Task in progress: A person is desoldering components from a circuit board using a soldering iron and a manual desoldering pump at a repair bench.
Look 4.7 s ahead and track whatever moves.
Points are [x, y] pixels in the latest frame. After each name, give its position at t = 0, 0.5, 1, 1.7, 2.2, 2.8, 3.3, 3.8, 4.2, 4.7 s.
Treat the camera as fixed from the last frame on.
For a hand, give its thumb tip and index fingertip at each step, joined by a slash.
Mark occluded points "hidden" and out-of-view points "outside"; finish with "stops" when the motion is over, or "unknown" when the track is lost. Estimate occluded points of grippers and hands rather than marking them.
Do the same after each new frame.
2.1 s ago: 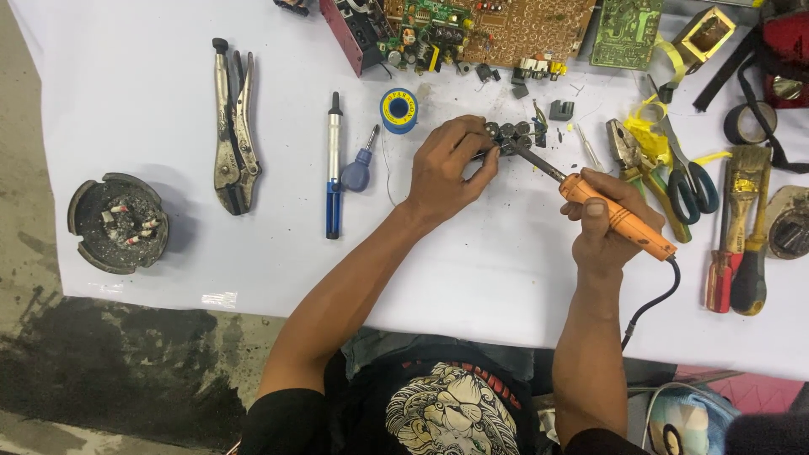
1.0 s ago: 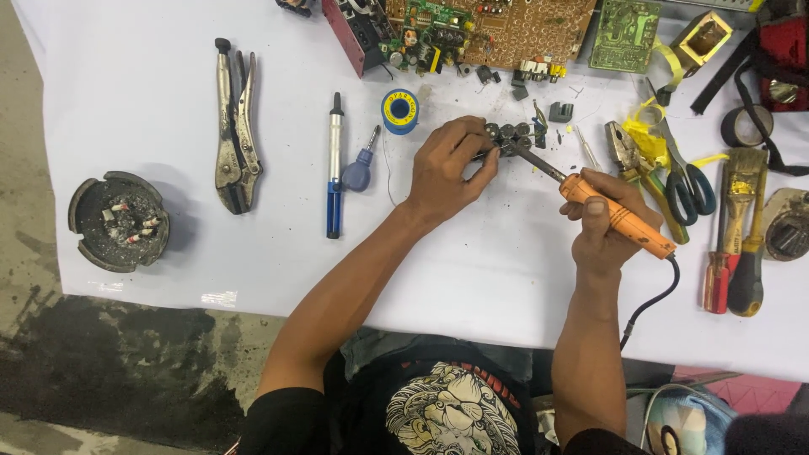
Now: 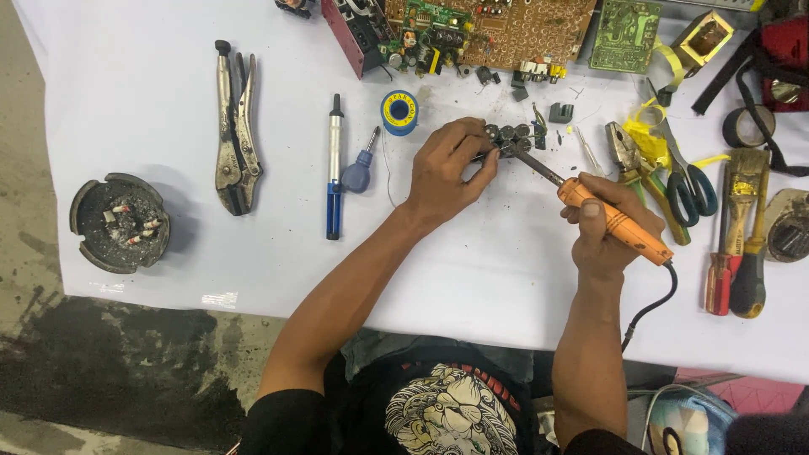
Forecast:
orange-handled soldering iron: [592, 205] [636, 178] [569, 182] [572, 186] [573, 182] [619, 188] [618, 195] [608, 207] [604, 215] [597, 220]
left hand: [494, 146]/[487, 148] [503, 179]/[499, 179] [511, 196]/[510, 191] [513, 195]/[513, 193] [511, 192]/[511, 192] [508, 162]/[501, 161] [506, 152]/[503, 154] stops
right hand: [595, 200]/[588, 178] [613, 203]/[650, 175] [527, 194]/[542, 188] [530, 195]/[546, 193] [531, 191]/[548, 189] [616, 212]/[639, 170] [625, 223]/[630, 170] [608, 226]/[613, 187] [612, 225]/[608, 194] [603, 222]/[598, 195]

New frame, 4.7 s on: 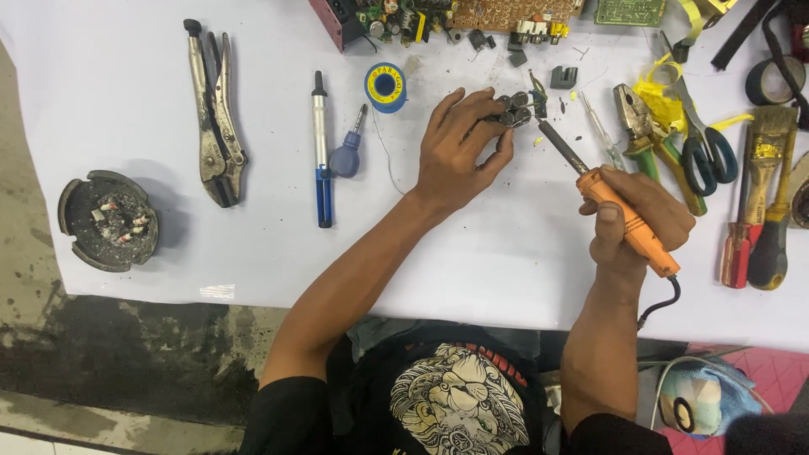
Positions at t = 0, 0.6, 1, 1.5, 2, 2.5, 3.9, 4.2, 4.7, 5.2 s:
orange-handled soldering iron: [604, 196] [598, 196] [600, 195] [601, 194] [600, 194] [604, 192] [583, 98] [577, 118] [613, 146] [603, 183]
right hand: [611, 199]/[605, 168] [602, 198]/[598, 168] [603, 195]/[600, 167] [606, 194]/[601, 165] [604, 195]/[601, 166] [608, 192]/[603, 164] [547, 119]/[569, 97] [540, 129]/[563, 109] [608, 170]/[625, 128] [604, 204]/[604, 169]

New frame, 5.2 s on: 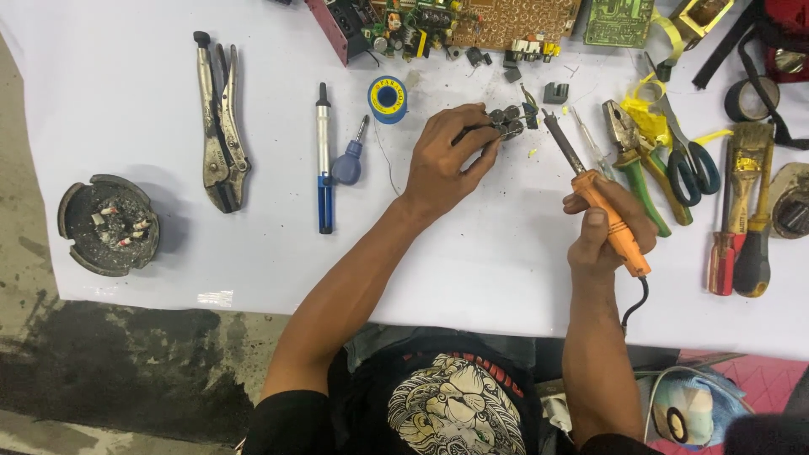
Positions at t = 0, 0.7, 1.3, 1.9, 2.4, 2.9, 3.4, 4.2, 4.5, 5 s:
orange-handled soldering iron: [593, 192] [581, 205] [581, 205] [584, 205] [581, 202] [581, 202] [580, 202] [633, 185] [595, 191] [583, 189]
right hand: [594, 212]/[593, 179] [582, 214]/[575, 189] [586, 212]/[578, 186] [589, 212]/[580, 187] [584, 211]/[576, 185] [584, 209]/[576, 184] [583, 210]/[575, 185] [657, 213]/[650, 179] [610, 203]/[601, 179] [588, 196]/[577, 173]

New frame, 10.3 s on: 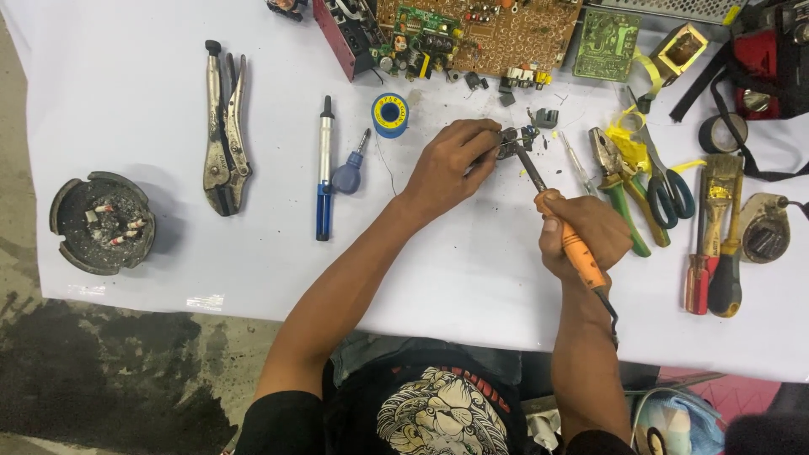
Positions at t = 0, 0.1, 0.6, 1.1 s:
orange-handled soldering iron: [556, 212] [560, 212] [591, 222] [634, 191]
left hand: [497, 148]/[498, 148] [498, 147]/[499, 147] [496, 148]/[497, 148] [500, 186]/[499, 181]
right hand: [549, 211]/[544, 197] [557, 210]/[549, 195] [598, 236]/[593, 210] [600, 229]/[637, 210]

